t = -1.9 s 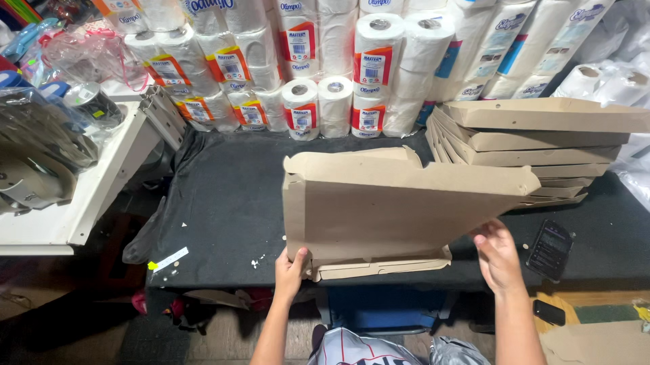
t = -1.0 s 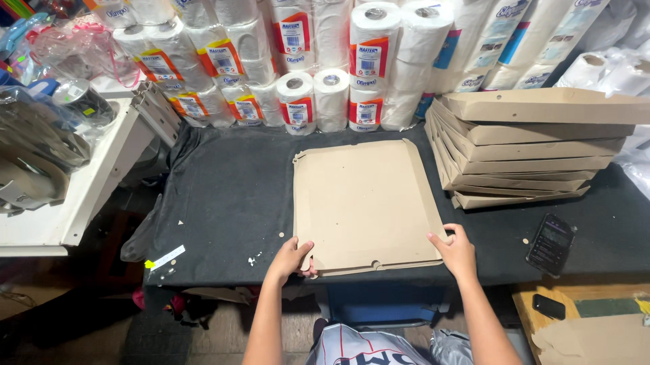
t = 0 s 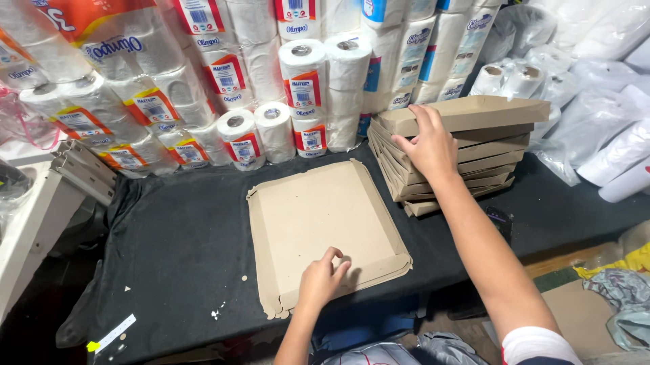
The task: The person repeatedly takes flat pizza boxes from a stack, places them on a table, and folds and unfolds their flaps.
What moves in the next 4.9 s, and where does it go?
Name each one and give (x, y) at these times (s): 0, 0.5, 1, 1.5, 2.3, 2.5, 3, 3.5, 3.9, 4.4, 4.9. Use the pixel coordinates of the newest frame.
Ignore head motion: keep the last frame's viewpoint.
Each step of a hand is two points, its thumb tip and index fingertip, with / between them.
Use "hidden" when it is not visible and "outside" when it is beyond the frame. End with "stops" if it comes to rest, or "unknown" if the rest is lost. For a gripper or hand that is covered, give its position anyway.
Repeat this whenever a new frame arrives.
brown cardboard pizza box: (467, 115) (449, 113) (329, 193) (306, 230) (326, 226) (331, 230) (330, 231) (330, 236) (334, 247) (331, 249) (324, 233)
left hand: (347, 263)/(337, 261) (339, 276)/(335, 271) (346, 287)/(354, 273) (348, 290)/(346, 291) (293, 286)/(284, 280) (296, 302)/(296, 302) (322, 315)/(334, 310) (338, 306)/(339, 299) (288, 293)/(287, 293) (257, 320)/(263, 318) (288, 312)/(290, 313)
right hand: (396, 137)/(410, 109) (408, 158)/(422, 147) (371, 285)/(375, 279) (357, 301)/(356, 291) (397, 266)/(395, 263) (408, 250)/(408, 248) (373, 273)/(385, 247) (360, 298)/(360, 301) (381, 298)/(386, 304) (398, 272)/(399, 277) (415, 247)/(416, 235)

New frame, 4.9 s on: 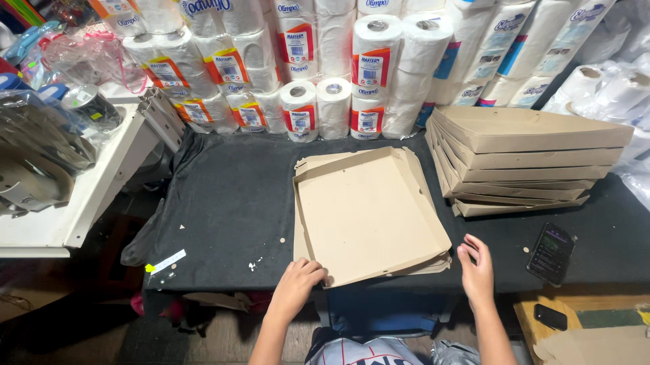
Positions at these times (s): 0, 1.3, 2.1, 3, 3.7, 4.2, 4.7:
brown cardboard pizza box: (368, 216) (376, 237) (356, 218) (372, 213) (372, 213) (375, 221) (388, 240)
left hand: (320, 283)/(322, 284) (289, 266)/(298, 263) (307, 283)/(298, 281) (360, 280)/(357, 283) (355, 281)/(355, 284) (350, 293)/(340, 269) (306, 272)/(320, 255)
right hand: (460, 249)/(463, 237) (434, 273)/(438, 289) (431, 262)/(432, 242) (386, 288)/(383, 282) (384, 295)/(379, 280) (404, 296)/(396, 293) (434, 309)/(419, 308)

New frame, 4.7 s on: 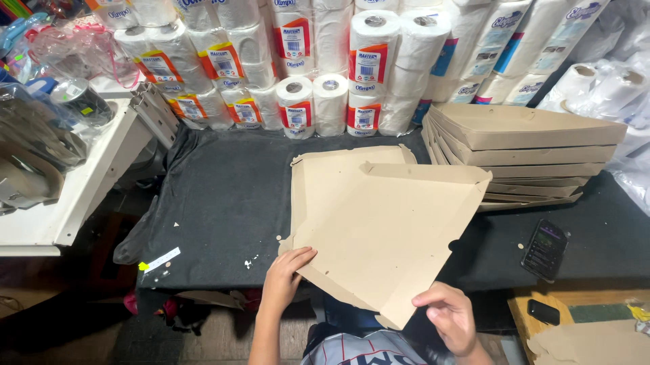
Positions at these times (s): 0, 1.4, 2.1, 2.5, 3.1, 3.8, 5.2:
brown cardboard pizza box: (384, 238) (364, 220) (363, 206) (361, 211) stops
left hand: (301, 271)/(315, 253) (307, 255)/(287, 237) (310, 249)/(304, 236) (312, 254)/(306, 242) (323, 258)/(320, 235) (321, 255)/(321, 235) (467, 111)/(475, 111)
right hand: (429, 307)/(415, 306) (434, 256)/(439, 250) (434, 234)/(442, 225) (427, 244)/(435, 235) (431, 244)/(434, 229) stops

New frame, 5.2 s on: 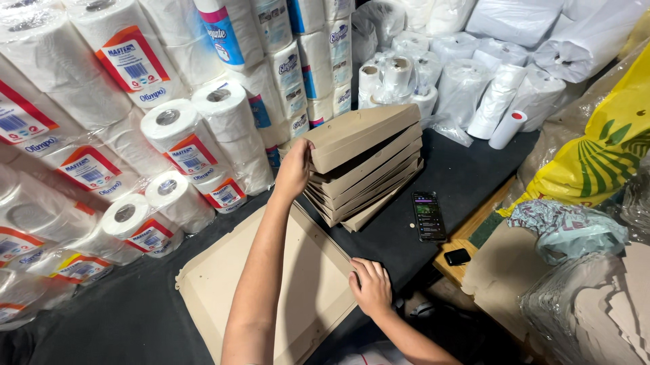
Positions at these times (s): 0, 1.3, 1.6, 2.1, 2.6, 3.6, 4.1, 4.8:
brown cardboard pizza box: (361, 132) (358, 127) (360, 132) (352, 116) (351, 98) (363, 69) (253, 193) (221, 291)
brown cardboard pizza box: (368, 154) (365, 145) (367, 147) (361, 138) (362, 123) (345, 144) stops
left hand: (305, 155)/(311, 152) (328, 157)/(306, 141) (325, 149)/(303, 154) (306, 139)/(300, 153) (313, 117)/(305, 129) (276, 149)/(268, 161) (237, 346)/(218, 347) (289, 345)/(277, 357)

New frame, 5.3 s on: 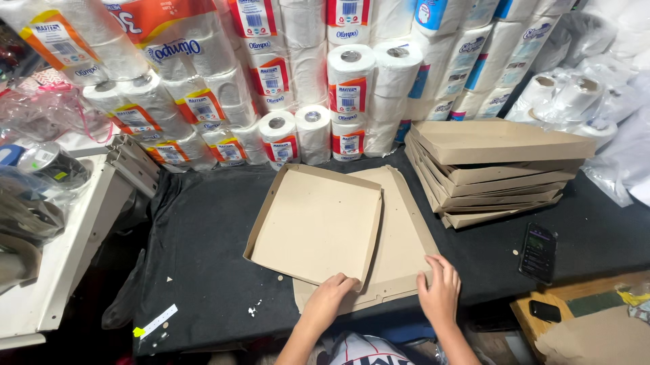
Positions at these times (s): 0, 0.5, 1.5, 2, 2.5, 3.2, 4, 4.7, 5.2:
brown cardboard pizza box: (318, 223) (318, 223) (348, 228) (348, 226) (348, 227) (360, 234) (342, 227) (360, 229) (355, 229)
left hand: (332, 298)/(357, 284) (346, 296)/(349, 292) (326, 311)/(325, 311) (364, 305)/(366, 301) (365, 299)/(360, 298) (320, 306)/(325, 300) (356, 306)/(358, 303) (321, 298)/(314, 291) (324, 305)/(325, 302)
right hand: (423, 274)/(427, 258) (359, 300)/(351, 290) (416, 263)/(421, 243) (376, 294)/(376, 300) (381, 293)/(381, 299) (434, 261)/(429, 263) (377, 297)/(369, 283) (430, 268)/(428, 281) (422, 263)/(426, 248)

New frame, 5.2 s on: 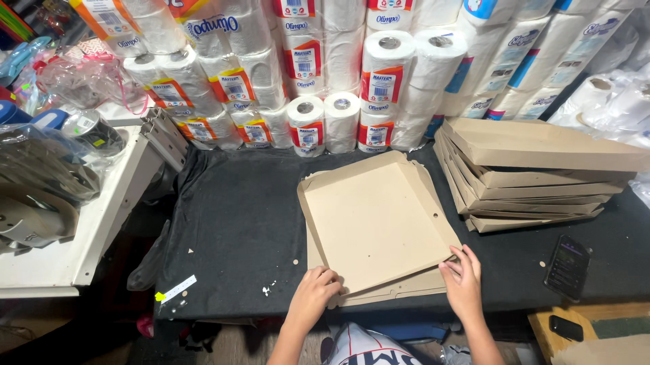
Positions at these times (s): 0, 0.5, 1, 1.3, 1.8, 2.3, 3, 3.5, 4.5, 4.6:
brown cardboard pizza box: (378, 222) (378, 221) (377, 224) (377, 226) (384, 229) (404, 279) (378, 236) (382, 205) (377, 233) (377, 232)
left hand: (340, 294)/(341, 291) (340, 289)/(341, 290) (335, 289)/(339, 294) (340, 301)/(342, 291) (319, 287)/(326, 291) (296, 289)/(293, 291) (300, 253)/(291, 244) (309, 266)/(306, 260) (326, 270)/(312, 279) (328, 270)/(308, 274)
right hand: (444, 264)/(450, 249) (447, 264)/(450, 248) (451, 264)/(447, 261) (453, 264)/(450, 261) (470, 260)/(472, 258) (516, 315)/(534, 269) (436, 273)/(438, 257) (453, 257)/(456, 256) (442, 253)/(456, 261) (442, 251)/(457, 256)

